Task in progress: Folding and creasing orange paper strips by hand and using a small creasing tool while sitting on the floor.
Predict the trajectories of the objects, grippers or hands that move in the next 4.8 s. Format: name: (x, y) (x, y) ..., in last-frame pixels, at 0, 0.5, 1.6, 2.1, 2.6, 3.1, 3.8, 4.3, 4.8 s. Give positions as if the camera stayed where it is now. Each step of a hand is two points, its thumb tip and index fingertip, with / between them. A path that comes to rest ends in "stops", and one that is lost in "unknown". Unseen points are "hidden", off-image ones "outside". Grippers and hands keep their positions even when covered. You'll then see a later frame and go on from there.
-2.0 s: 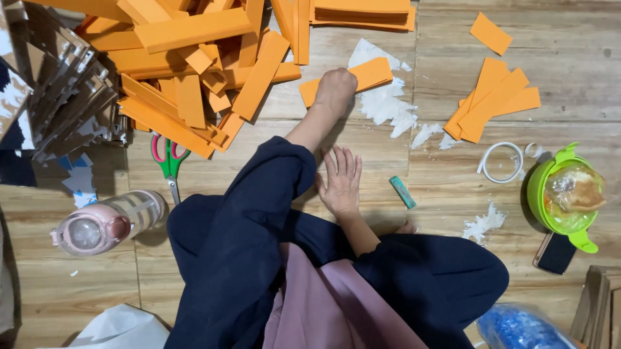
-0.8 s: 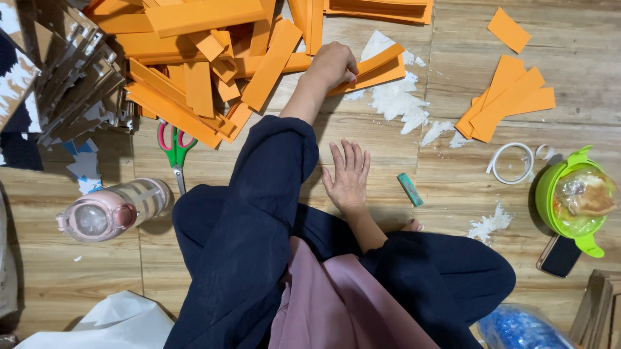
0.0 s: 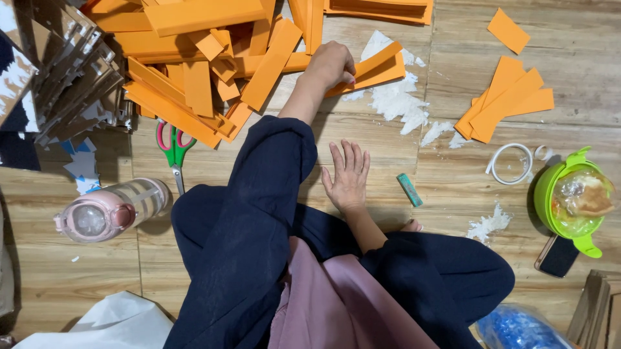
orange paper strips: (361, 70) (360, 70) (357, 70) (365, 63) (305, 168) (295, 147) (314, 145) (323, 149) (325, 146)
left hand: (353, 82)/(353, 72) (353, 82)/(353, 72) (346, 80)/(353, 74) (347, 80)/(352, 67) (292, 196)/(285, 181) (271, 166)/(238, 152) (282, 166)/(273, 143) (290, 152)/(293, 144) (293, 149)/(294, 139)
right hand: (324, 168)/(335, 143) (324, 169)/(334, 143) (325, 168)/(335, 144) (324, 167)/(335, 141) (324, 197)/(331, 175) (332, 210)/(331, 202) (342, 147)/(349, 140) (346, 155)/(349, 151) (349, 152)/(352, 147)

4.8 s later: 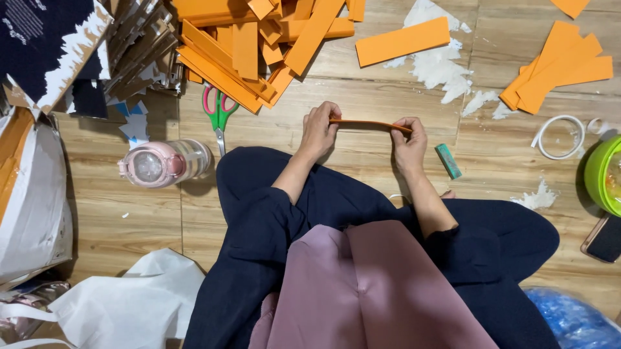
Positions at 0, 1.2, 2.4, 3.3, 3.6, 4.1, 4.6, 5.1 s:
left hand: (338, 126)/(340, 115) (336, 122)/(342, 115) (348, 131)/(340, 135) (341, 133)/(338, 136) (338, 132)/(336, 133) (340, 129)/(339, 132) (340, 132)/(323, 120) (369, 137)/(364, 132)
right hand: (392, 131)/(396, 125) (389, 125)/(407, 107) (369, 133)/(373, 134) (361, 136)/(365, 138) (363, 133)/(367, 135) (365, 132)/(368, 134) (364, 131)/(372, 132) (377, 138)/(382, 134)

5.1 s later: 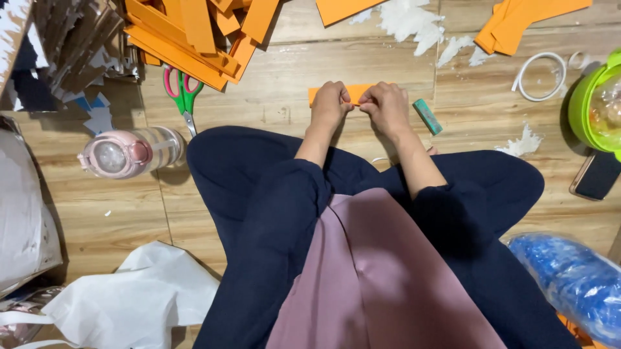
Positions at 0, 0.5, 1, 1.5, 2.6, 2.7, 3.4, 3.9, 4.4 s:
left hand: (351, 108)/(346, 103) (351, 104)/(346, 106) (358, 106)/(350, 104) (359, 105)/(350, 103) (348, 106)/(343, 101) (352, 106)/(343, 99) (356, 137)/(353, 103) (329, 113)/(330, 97) (317, 84)/(320, 95)
right hand: (359, 108)/(364, 103) (367, 103)/(371, 103) (369, 102)/(372, 101) (388, 100)/(391, 99) (351, 135)/(365, 103) (348, 138)/(364, 104) (352, 144)/(376, 103) (355, 136)/(382, 103) (375, 113)/(377, 115)

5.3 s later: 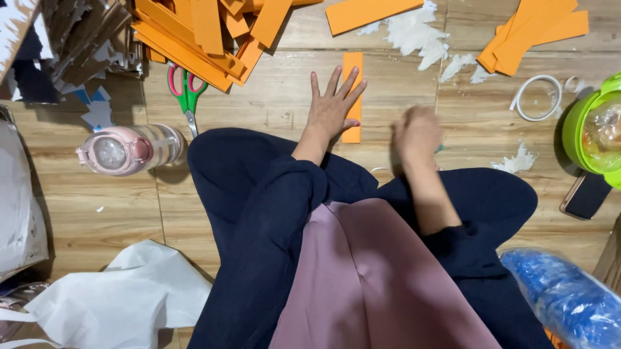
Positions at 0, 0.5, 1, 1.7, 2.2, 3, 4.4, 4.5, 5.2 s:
small teal creasing tool: (433, 139) (364, 131) (368, 122) (373, 38) (364, 129) (367, 161) (375, 129) (379, 120) (371, 32)
left hand: (359, 123)/(365, 82) (348, 139)/(356, 74) (353, 137)/(350, 71) (352, 140)/(349, 72) (343, 122)/(349, 68) (345, 137)/(348, 67) (348, 134)/(351, 66) stops
right hand: (399, 123)/(408, 118) (356, 138)/(347, 123) (361, 124)/(358, 117) (368, 45)/(370, 38) (362, 134)/(361, 129) (358, 157)/(365, 135) (360, 132)/(360, 126) (361, 123)/(359, 112) (369, 34)/(369, 25)

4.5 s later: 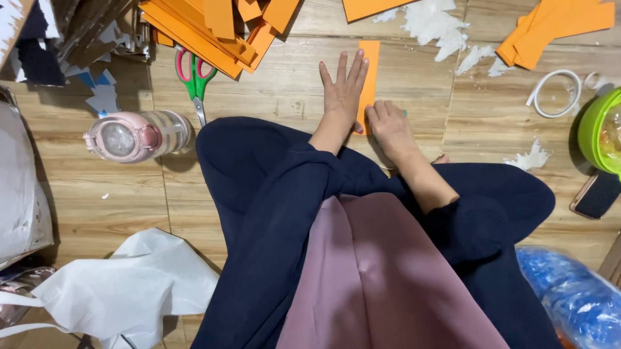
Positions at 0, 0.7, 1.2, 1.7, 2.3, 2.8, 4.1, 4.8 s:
orange paper strips: (367, 87) (366, 88) (369, 87) (366, 91) (344, 105) (354, 127) (367, 112) (366, 115)
small teal creasing tool: (390, 115) (387, 30) (381, 117) (390, 126) (401, 136) (434, 134) stops
left hand: (359, 128)/(364, 58) (360, 130)/(363, 57) (361, 128)/(367, 58) (359, 132)/(365, 64) (365, 135)/(342, 86) (355, 135)/(351, 132) (380, 131)/(383, 138) (378, 130)/(380, 141)
right hand: (372, 117)/(370, 106) (383, 26)/(384, 17) (379, 122)/(376, 113) (379, 141)/(381, 136) (397, 152)/(401, 144) (391, 145)/(395, 136) (419, 116)/(409, 122) (401, 133)/(403, 126)

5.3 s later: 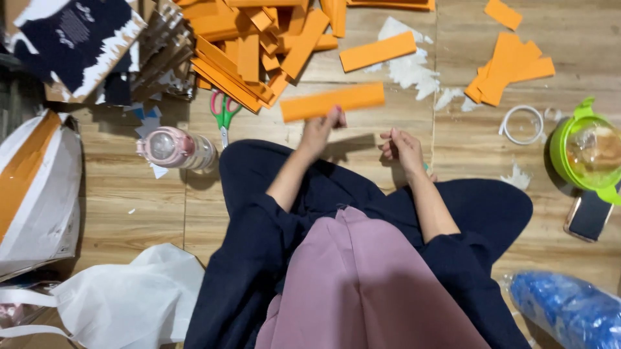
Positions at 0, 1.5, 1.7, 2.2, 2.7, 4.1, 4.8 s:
orange paper strips: (333, 102) outside stops
orange paper strips: (377, 51) (375, 39) (376, 37) (375, 36) (379, 21) (361, 113) (360, 113)
left hand: (337, 108)/(346, 122) (347, 52)/(349, 53) (348, 52)/(347, 54) (347, 55)/(349, 50) (347, 44)/(351, 34) (331, 117)/(336, 109) (330, 115)/(333, 113)
right hand: (394, 129)/(385, 136) (348, 113)/(355, 89) (350, 112)/(358, 87) (350, 111)/(358, 88) (351, 109)/(358, 86) (378, 122)/(380, 116) (381, 122)/(379, 119)

